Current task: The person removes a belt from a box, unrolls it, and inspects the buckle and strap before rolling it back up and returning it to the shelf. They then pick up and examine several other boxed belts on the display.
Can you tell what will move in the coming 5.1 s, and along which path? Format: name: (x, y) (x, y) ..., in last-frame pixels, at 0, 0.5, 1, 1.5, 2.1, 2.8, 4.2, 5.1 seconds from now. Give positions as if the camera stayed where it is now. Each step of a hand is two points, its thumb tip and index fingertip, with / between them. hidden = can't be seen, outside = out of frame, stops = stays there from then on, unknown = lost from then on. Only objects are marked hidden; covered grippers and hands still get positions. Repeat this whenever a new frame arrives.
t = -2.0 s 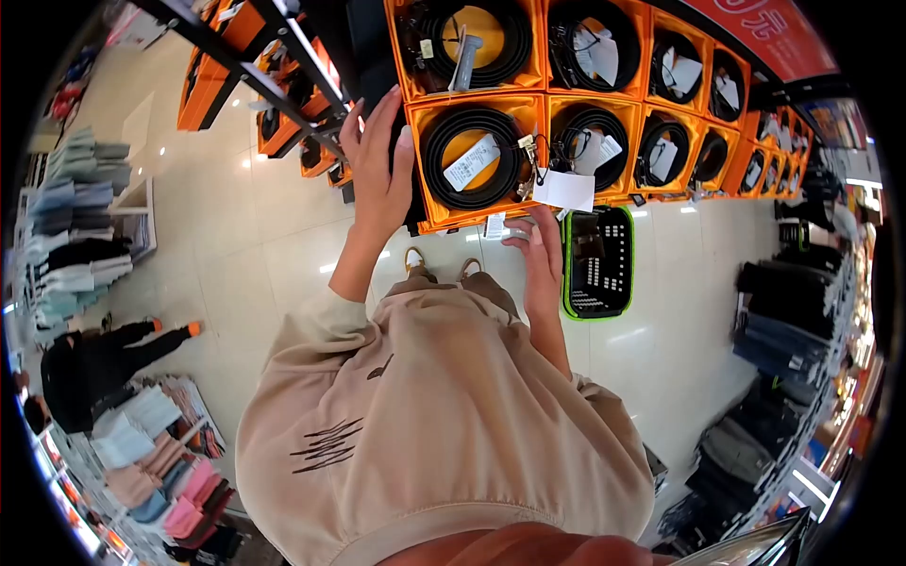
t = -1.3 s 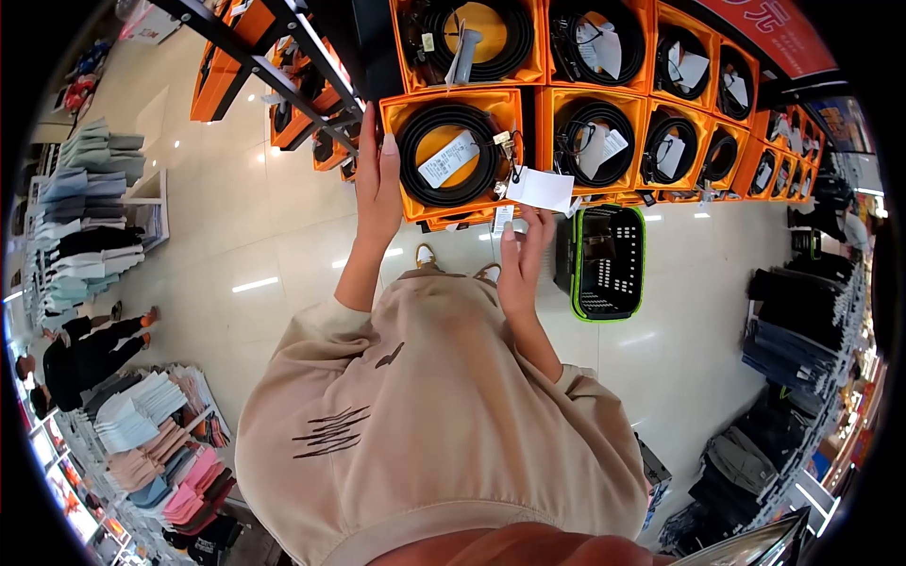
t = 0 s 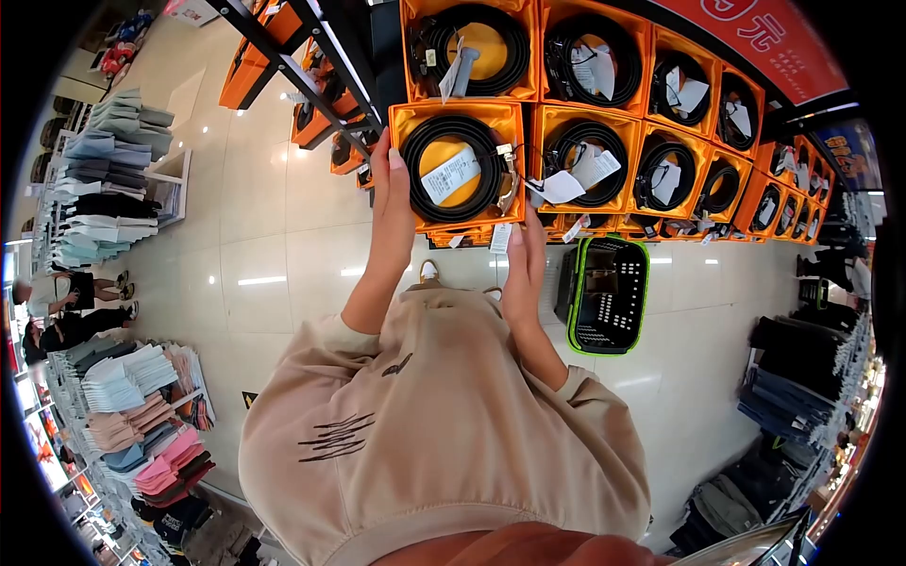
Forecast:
black belt with gold buckle: (453, 167) (438, 192) (408, 230) (342, 235) (289, 179) (402, 207) (482, 240) (719, 274)
orange satin-lined belt box: (459, 164) (447, 187) (419, 230) (352, 232) (294, 168) (417, 202) (483, 239) (459, 73)
orange box with coiled black belt and grey tag: (470, 50) (470, 50) (470, 50) (472, 140) (457, 150) (475, 172) stops
left hand: (397, 152)/(397, 131) (382, 169)/(390, 154) (358, 192)/(379, 177) (279, 216)/(305, 198) (226, 210)/(244, 173) (325, 216)/(350, 168) (436, 236)/(431, 188) (378, 67)/(405, 57)
right hand: (510, 233)/(523, 204) (543, 236)/(519, 211) (537, 181)/(472, 164) (541, 223)/(506, 191) (409, 220)/(408, 191) (587, 265)/(541, 186) (522, 224)/(545, 198) (707, 217)/(714, 195)

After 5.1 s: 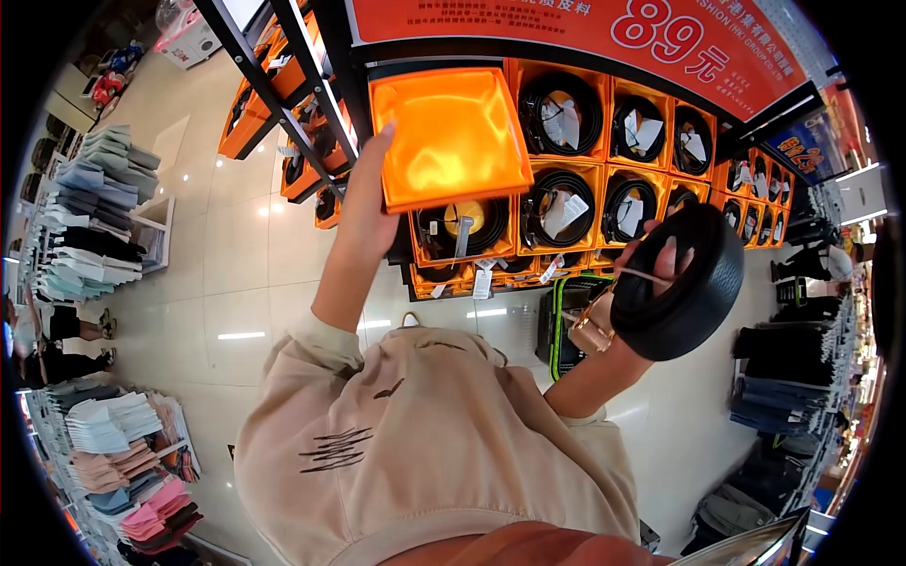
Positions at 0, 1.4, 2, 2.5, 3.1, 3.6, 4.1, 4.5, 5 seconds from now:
black belt with gold buckle: (677, 283) (621, 296) (497, 368) (463, 397) (488, 408) (464, 440) (493, 434) (514, 430) (539, 429)
orange satin-lined belt box: (450, 137) (464, 173) stops
left hand: (387, 132)/(405, 122) (556, 314)/(563, 303) (489, 358)/(468, 312) (465, 417)/(463, 362) (466, 426)/(479, 369) (456, 366)/(468, 376) (453, 396)/(501, 355) (497, 444)/(513, 357) (375, 406)/(438, 330)
right hand: (661, 238)/(667, 220) (614, 263)/(596, 246) (563, 349)/(534, 314) (464, 421)/(496, 380) (482, 440)/(524, 399) (457, 474)/(487, 446) (487, 478)/(544, 425) (582, 420)/(569, 387) (666, 423)/(643, 408)

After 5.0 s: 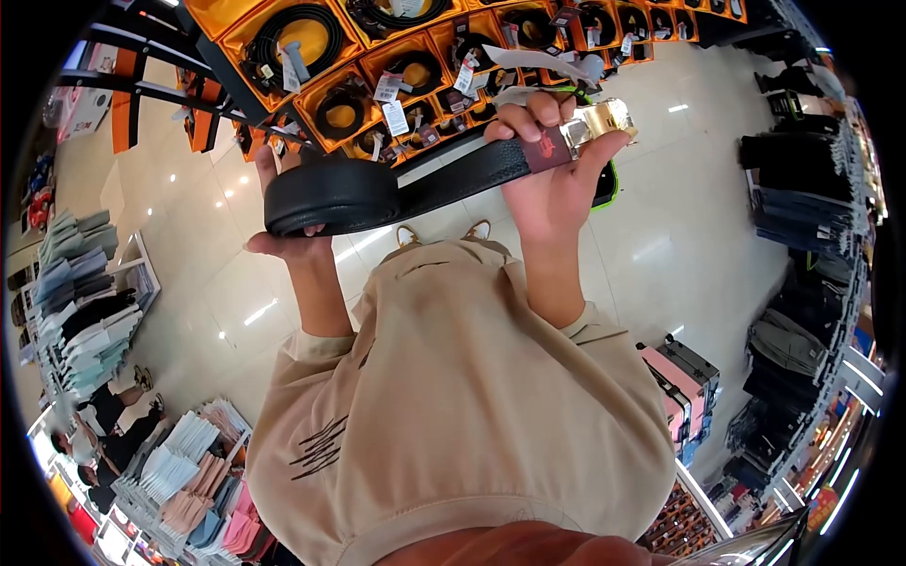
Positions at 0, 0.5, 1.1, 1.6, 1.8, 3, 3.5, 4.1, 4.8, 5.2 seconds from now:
black belt with gold buckle: (411, 195) (424, 198) (382, 202) (322, 218) (323, 216) (317, 187) (335, 187) (345, 176) (341, 178) (339, 197)
left hand: (233, 257)/(265, 144) (342, 182)/(336, 155) (266, 204)/(261, 206) (195, 244)/(199, 226) (176, 255)/(191, 235) (264, 138)/(276, 160) (241, 138)/(257, 160) (175, 185)/(192, 203) (157, 208)/(183, 231) (138, 243)/(171, 256)
right hand: (637, 141)/(574, 115) (660, 139)/(585, 100) (679, 160)/(639, 140) (698, 184)/(696, 185) (711, 188)/(706, 198) (420, 231)/(404, 224) (456, 231)/(441, 208) (576, 182)/(560, 190) (626, 186)/(612, 177) (584, 187)/(576, 187)

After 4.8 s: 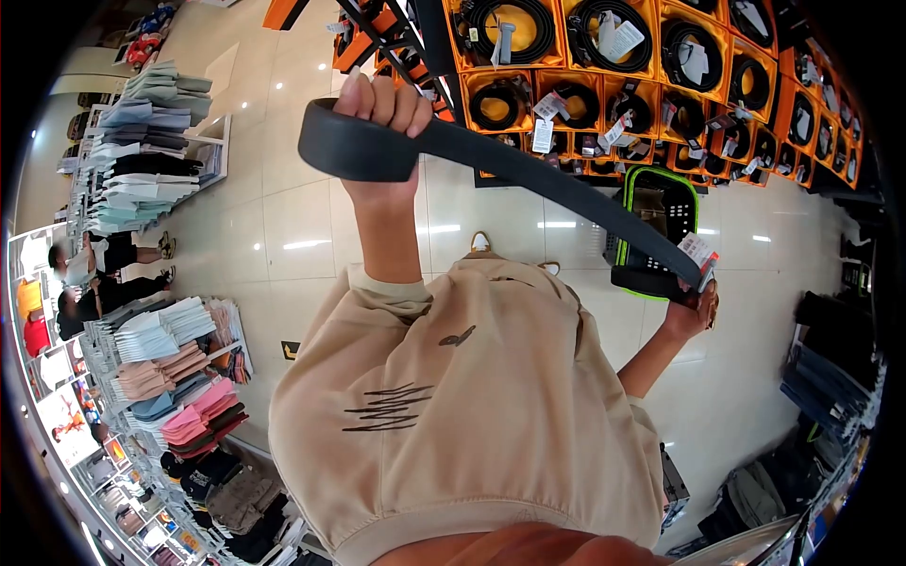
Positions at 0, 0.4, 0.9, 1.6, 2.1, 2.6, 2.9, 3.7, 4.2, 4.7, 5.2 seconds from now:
black belt with gold buckle: (517, 167) (497, 181) (533, 252) (573, 231) (585, 202) (557, 229) (563, 227) (573, 240) (585, 256) stops
left hand: (353, 85)/(364, 124) (319, 102)/(345, 138) (515, 174)/(509, 167) (540, 139)/(552, 167) (575, 189)/(568, 182) (550, 131)/(564, 135) (530, 113)/(547, 122) (548, 186)/(549, 157) (367, 142)/(438, 133) (427, 129)/(491, 152) (572, 213)/(570, 183)
right hand: (713, 292)/(705, 279) (677, 277)/(670, 273) (644, 246)/(644, 244) (640, 215)/(645, 206) (581, 209)/(615, 201) (571, 197)/(573, 173) (569, 174)/(567, 151) (636, 255)/(650, 237) (728, 281)/(708, 273) (728, 257)/(712, 254) (680, 221)/(666, 208)

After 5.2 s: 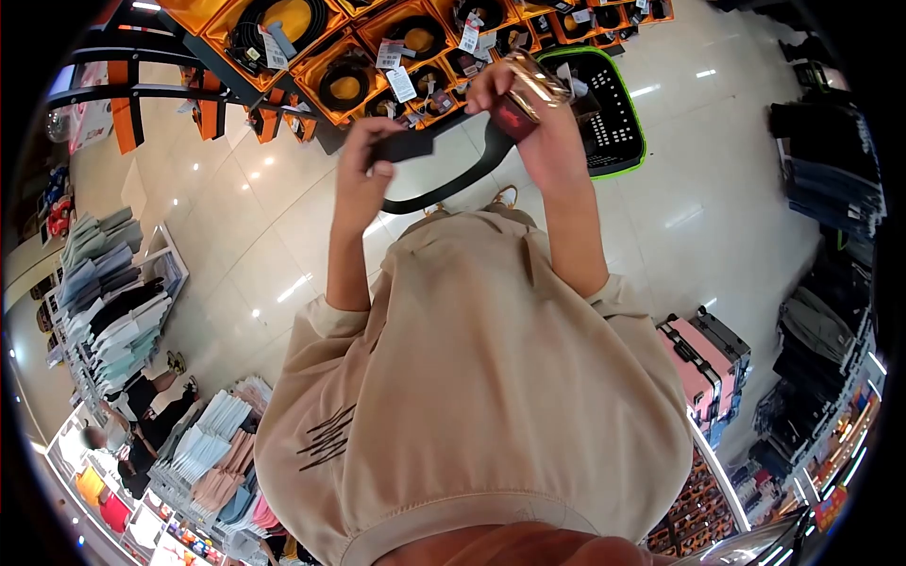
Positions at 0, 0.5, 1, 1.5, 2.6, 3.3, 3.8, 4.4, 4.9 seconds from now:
black belt with gold buckle: (446, 190) (404, 111) (472, 130) (470, 140) (449, 163) (461, 140) (464, 156) (478, 170) (498, 216)
left hand: (399, 154)/(394, 123) (467, 146)/(459, 124) (456, 130)/(448, 120) (493, 83)/(501, 96) (350, 105)/(366, 100) (401, 158)/(383, 168) (313, 222)/(302, 211) (280, 267)/(264, 206) (338, 230)/(336, 227)
right hand: (520, 85)/(495, 83) (409, 121)/(382, 57) (522, 185)/(494, 141) (488, 183)/(465, 151) (537, 151)/(539, 136) (521, 122)/(515, 105) (609, 93)/(628, 102) (671, 80)/(678, 103) (586, 61)/(617, 86)

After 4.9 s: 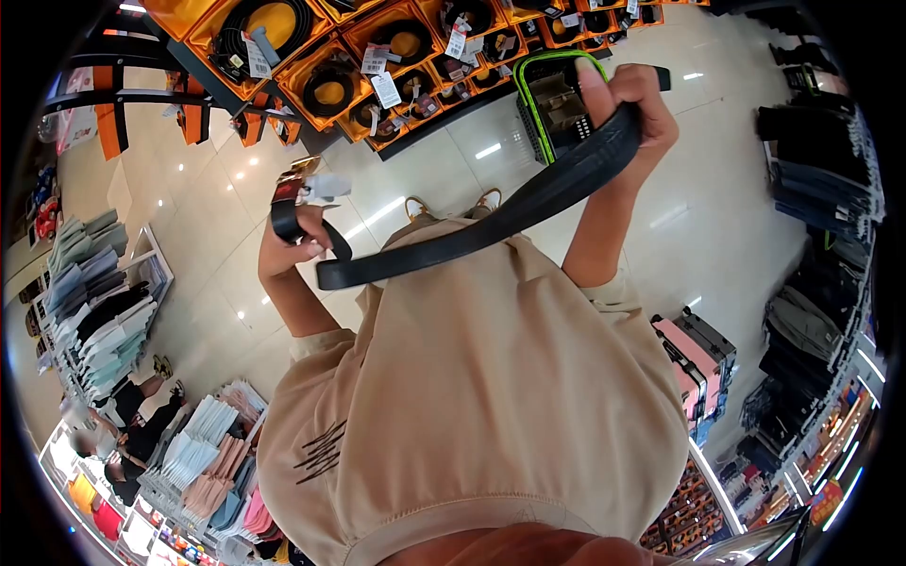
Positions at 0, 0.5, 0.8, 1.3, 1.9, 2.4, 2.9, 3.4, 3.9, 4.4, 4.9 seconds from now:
black belt with gold buckle: (481, 233) (437, 170) (447, 162) (408, 237) (383, 188) (395, 149) (378, 144) (370, 144) (411, 135) (457, 138) (459, 155)
left hand: (322, 244)/(319, 240) (422, 197)/(405, 176) (448, 182)/(433, 170) (450, 183)/(453, 188) (437, 210)/(442, 179) (312, 130)/(373, 150) (306, 137)/(339, 137) (308, 146)/(353, 149) (378, 149)/(408, 136) (448, 151)/(444, 157) (425, 175)/(424, 171)
right hand: (575, 76)/(607, 101) (417, 103)/(454, 117) (432, 112)/(456, 110) (599, 106)/(515, 63) (423, 240)/(432, 195) (466, 148)/(456, 182) (461, 150)/(454, 177) (451, 153)/(443, 179) (443, 130)/(459, 110) (545, 80)/(516, 69) (522, 100)/(560, 56)

